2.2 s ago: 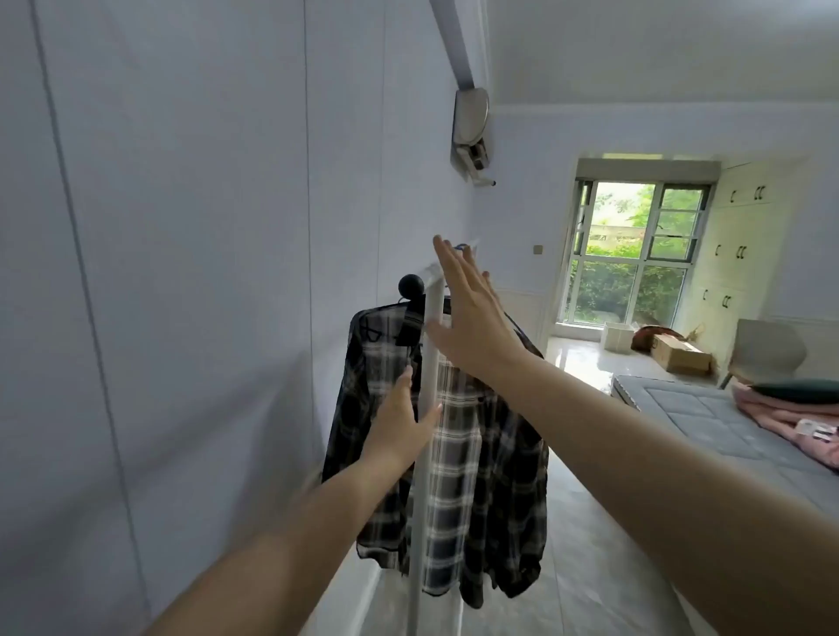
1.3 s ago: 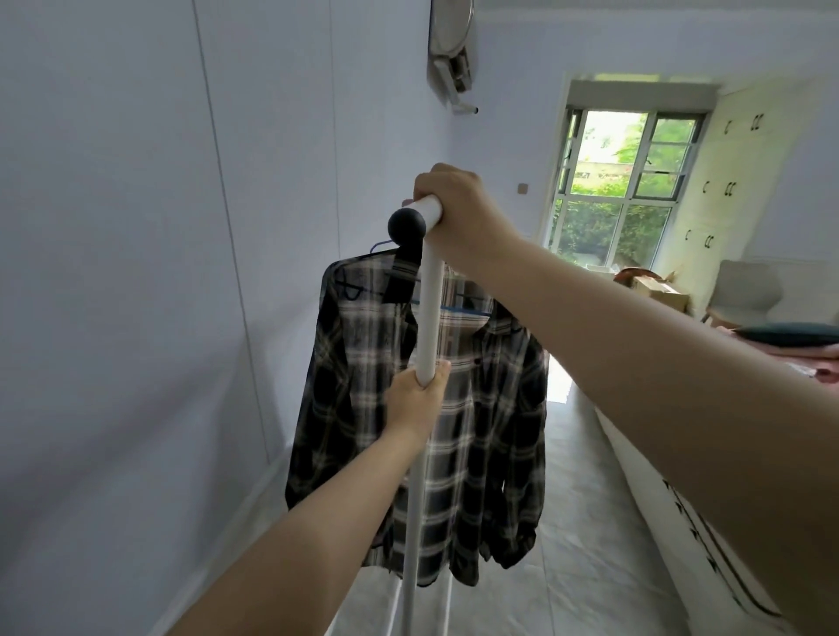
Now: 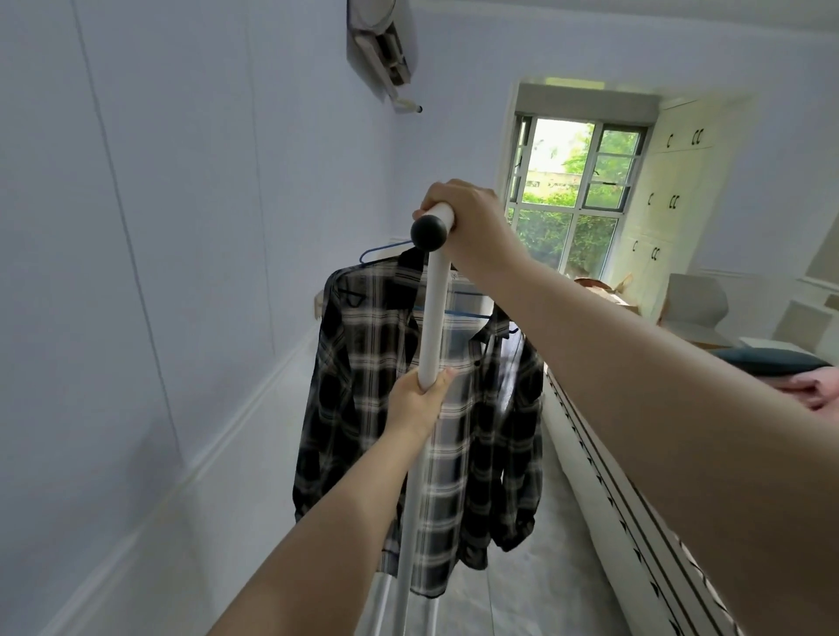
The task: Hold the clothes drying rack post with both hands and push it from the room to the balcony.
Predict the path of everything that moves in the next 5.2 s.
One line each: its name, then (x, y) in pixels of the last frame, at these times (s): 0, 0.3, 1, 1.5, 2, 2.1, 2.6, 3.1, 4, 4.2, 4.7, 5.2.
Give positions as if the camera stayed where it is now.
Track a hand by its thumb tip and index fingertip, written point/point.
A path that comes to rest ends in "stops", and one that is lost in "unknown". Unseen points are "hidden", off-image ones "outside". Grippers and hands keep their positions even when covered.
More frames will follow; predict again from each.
white clothes drying rack with plaid shirt on blue hangers: (430, 359) (457, 331) (464, 279) (473, 262) (481, 249) (483, 246) (485, 237) (492, 232) (509, 223) (511, 222) (523, 219) (532, 217)
left hand: (453, 366)/(440, 393) (473, 340)/(463, 361) (477, 292)/(468, 306) (483, 273)/(478, 284) (489, 259)/(485, 265) (491, 256)/(486, 263) (493, 247)/(487, 254) (498, 239)/(496, 246) (514, 231)/(513, 234) (517, 229)/(515, 233) (527, 226)/(523, 229) (536, 223)/(531, 226)
right hand: (442, 217)/(434, 217) (466, 212)/(461, 213) (468, 198)/(465, 200) (480, 199)/(473, 199) (487, 196)/(482, 196) (489, 195)/(484, 195) (488, 191)/(487, 191) (497, 194)/(496, 192) (512, 190)/(512, 191) (514, 189)/(514, 190) (528, 191)/(524, 191) (535, 192)/(534, 192)

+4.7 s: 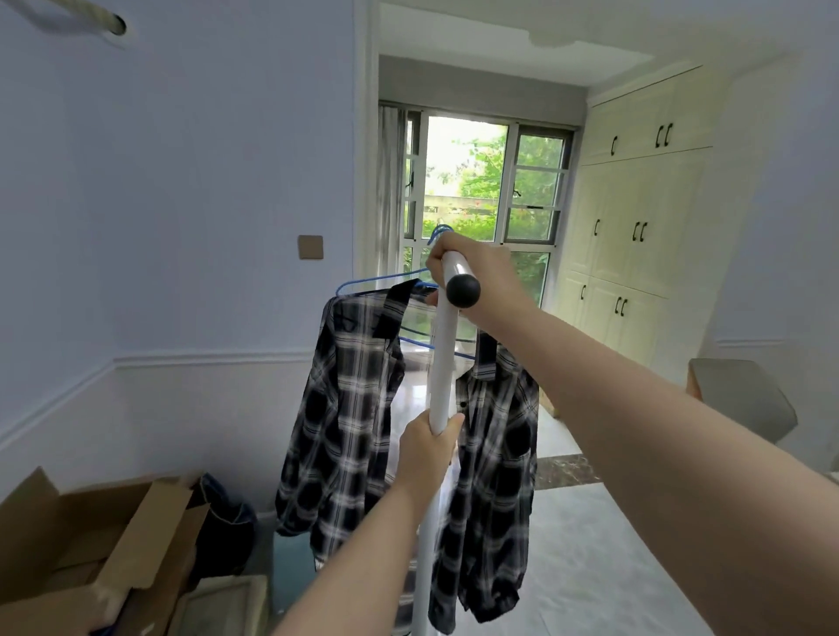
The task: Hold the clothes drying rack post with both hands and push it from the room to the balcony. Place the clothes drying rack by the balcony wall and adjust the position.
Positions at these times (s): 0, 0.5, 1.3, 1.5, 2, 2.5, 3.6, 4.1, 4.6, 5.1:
white clothes drying rack with plaid shirt on blue hangers: (440, 403) (468, 341) (465, 295) (467, 288) (468, 277) (462, 267) (435, 255) (416, 252) (404, 251) (406, 251)
left hand: (460, 415)/(448, 440) (480, 355)/(468, 369) (473, 307)/(467, 316) (473, 300)/(469, 307) (472, 286)/(471, 292) (464, 275)/(463, 281) (430, 264)/(433, 269) (413, 259)/(416, 264) (405, 256)/(407, 259) (406, 256)/(409, 260)
right hand: (448, 270)/(432, 271) (469, 254)/(464, 254) (463, 231)/(462, 225) (465, 230)/(464, 225) (467, 229)/(465, 224) (462, 225)/(460, 222) (437, 223)/(433, 217) (420, 215)/(413, 214) (401, 209)/(403, 219) (400, 211)/(402, 219)

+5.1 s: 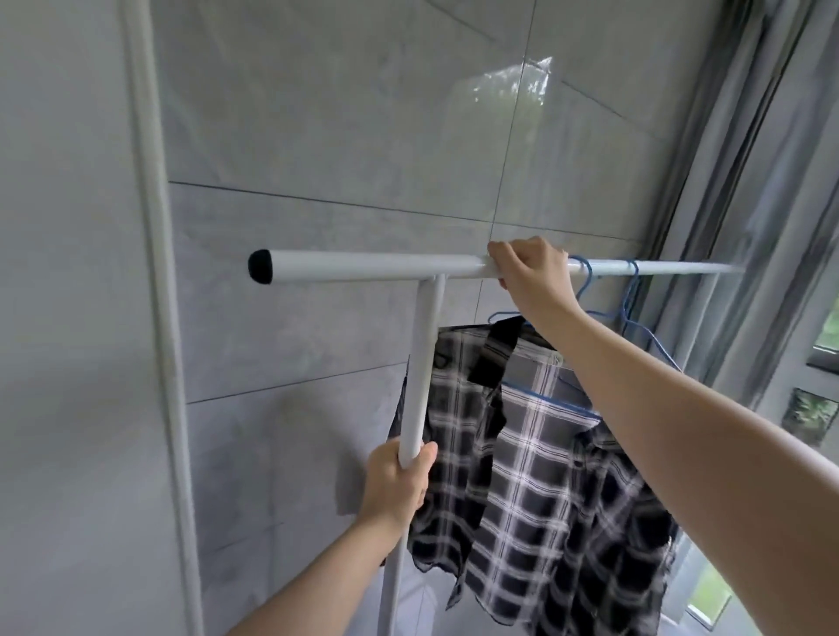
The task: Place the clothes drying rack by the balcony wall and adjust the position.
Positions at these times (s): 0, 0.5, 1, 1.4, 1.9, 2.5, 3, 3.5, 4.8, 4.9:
white clothes drying rack with plaid shirt on blue hangers: (413, 430) (433, 410) (450, 383) (463, 372) (485, 373) (466, 385) (450, 391) (438, 409) (463, 453) (463, 453)
left hand: (433, 447)/(414, 475) (451, 421)/(436, 449) (465, 392)/(446, 416) (475, 381)/(463, 399) (498, 381)/(488, 401) (476, 388)/(471, 413) (457, 394)/(448, 421) (456, 428)/(448, 427) (462, 486)/(454, 475) (463, 489)/(455, 479)
right hand: (498, 243)/(511, 283) (506, 244)/(512, 272) (523, 242)/(519, 270) (536, 286)/(546, 254) (459, 494)/(481, 450) (442, 499)/(443, 504) (421, 525)/(436, 505) (466, 408)/(478, 367) (458, 400)/(468, 400) (455, 417)/(467, 416)

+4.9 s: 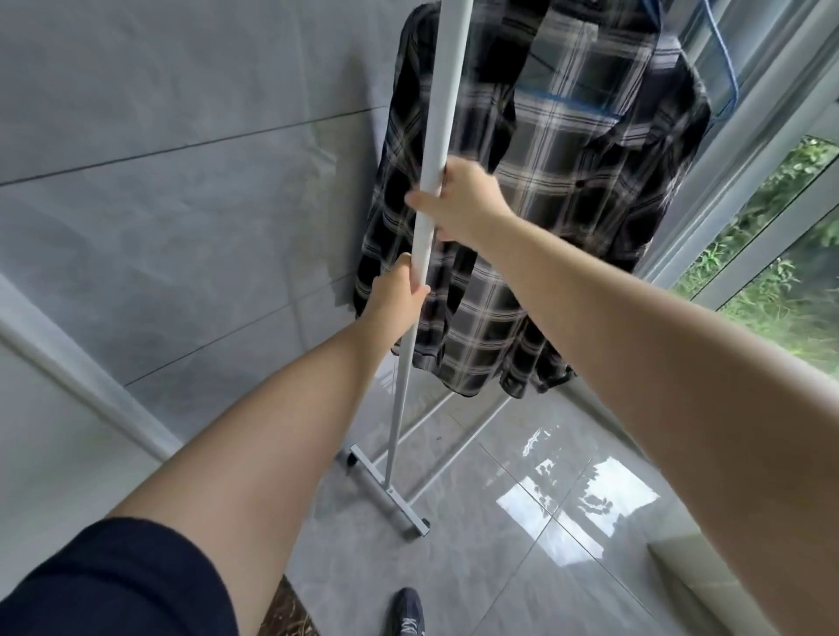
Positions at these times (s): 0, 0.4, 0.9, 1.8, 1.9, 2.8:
white clothes drying rack with plaid shirt on blue hangers: (422, 243) (418, 252) (437, 260) (437, 259) (437, 261) (451, 203)
left hand: (424, 285)/(414, 275) (416, 324)/(409, 312) (433, 302)/(430, 287) (435, 300)/(431, 284) (435, 301)/(429, 287) (438, 260)/(442, 258)
right hand: (408, 194)/(425, 191) (406, 258)/(415, 251) (431, 240)/(436, 233) (432, 236)/(438, 231) (432, 238)/(439, 234) (472, 204)/(464, 173)

